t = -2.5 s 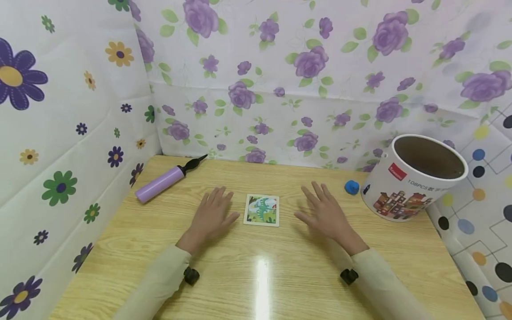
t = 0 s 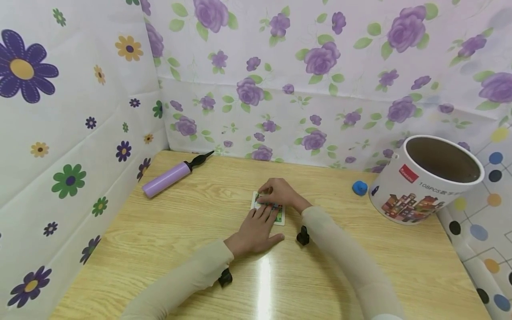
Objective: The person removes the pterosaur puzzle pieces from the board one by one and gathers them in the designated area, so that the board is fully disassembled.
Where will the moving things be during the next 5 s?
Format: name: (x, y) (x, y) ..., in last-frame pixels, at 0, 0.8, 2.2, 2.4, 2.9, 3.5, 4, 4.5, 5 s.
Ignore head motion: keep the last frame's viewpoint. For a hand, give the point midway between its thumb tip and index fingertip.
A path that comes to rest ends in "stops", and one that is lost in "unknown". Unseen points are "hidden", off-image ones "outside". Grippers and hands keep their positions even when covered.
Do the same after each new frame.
puzzle piece with dark green and red corner: (258, 198) (258, 198) (268, 195) (278, 194) (295, 196) (299, 202) stops
right hand: (254, 196) (255, 196) (266, 188) (275, 187) (291, 189) (294, 195) (295, 195) (293, 189) (278, 188)

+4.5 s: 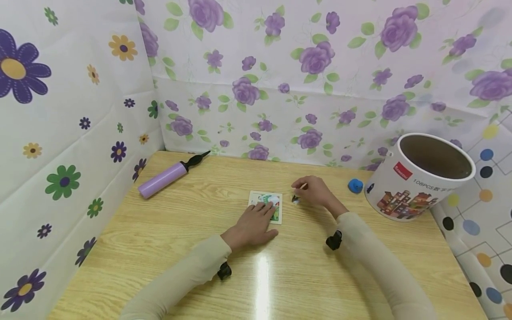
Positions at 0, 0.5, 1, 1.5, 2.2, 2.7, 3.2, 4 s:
white puzzle piece with teal pattern: (266, 198) (266, 198) (266, 198) (266, 198) (264, 199) (263, 198) (267, 198) (294, 197)
right hand: (290, 188) (275, 187) (261, 190) (258, 194) (257, 196) (258, 196) (262, 191) (291, 191)

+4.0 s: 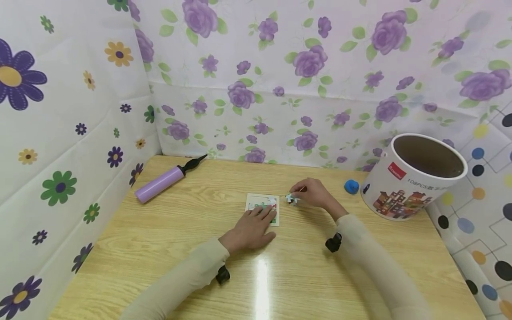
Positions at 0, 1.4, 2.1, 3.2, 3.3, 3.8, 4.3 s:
white puzzle piece with teal pattern: (291, 198) (306, 203) hidden hidden hidden hidden hidden
right hand: (288, 193) (301, 196) (283, 193) (265, 200) (265, 201) (265, 201) (270, 189)

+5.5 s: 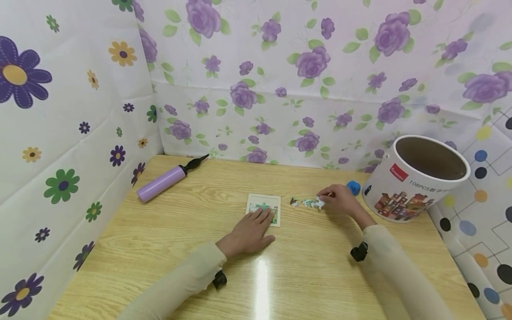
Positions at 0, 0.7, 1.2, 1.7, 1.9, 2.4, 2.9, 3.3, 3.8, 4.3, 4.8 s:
right hand: (315, 196) (316, 199) (311, 194) (291, 192) (282, 193) (267, 194) (256, 199) (254, 202) (253, 205) (253, 203) (257, 198)

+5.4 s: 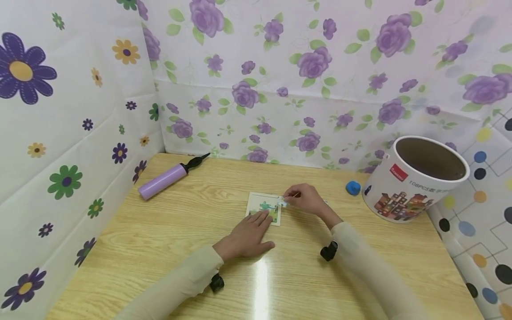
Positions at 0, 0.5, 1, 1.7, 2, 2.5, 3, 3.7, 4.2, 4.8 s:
pale blue edge puzzle piece: (282, 203) (293, 208) (295, 213) stops
teal pterosaur body puzzle piece: (265, 207) (265, 207) (265, 207) (265, 207) (265, 207) (265, 207) (265, 207) (264, 209) (267, 205) (290, 206)
right hand: (280, 197) (291, 204) (292, 208) (290, 203) (283, 201) (269, 199) (262, 200) (260, 202) (263, 196) (285, 196)

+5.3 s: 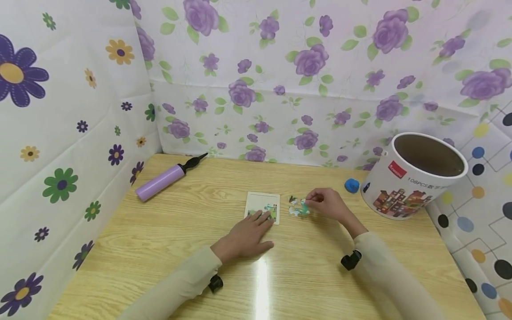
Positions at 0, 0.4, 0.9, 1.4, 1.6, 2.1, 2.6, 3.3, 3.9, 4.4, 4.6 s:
teal and green edge puzzle piece: (271, 208) (271, 208) (271, 208) (271, 208) (271, 208) (271, 208) (271, 208) (272, 207) (271, 206) (281, 205) (291, 206)
right hand: (301, 201) (305, 205) (304, 207) (298, 201) (289, 200) (271, 201) (266, 203) (265, 204) (266, 201) (278, 199) (288, 201)

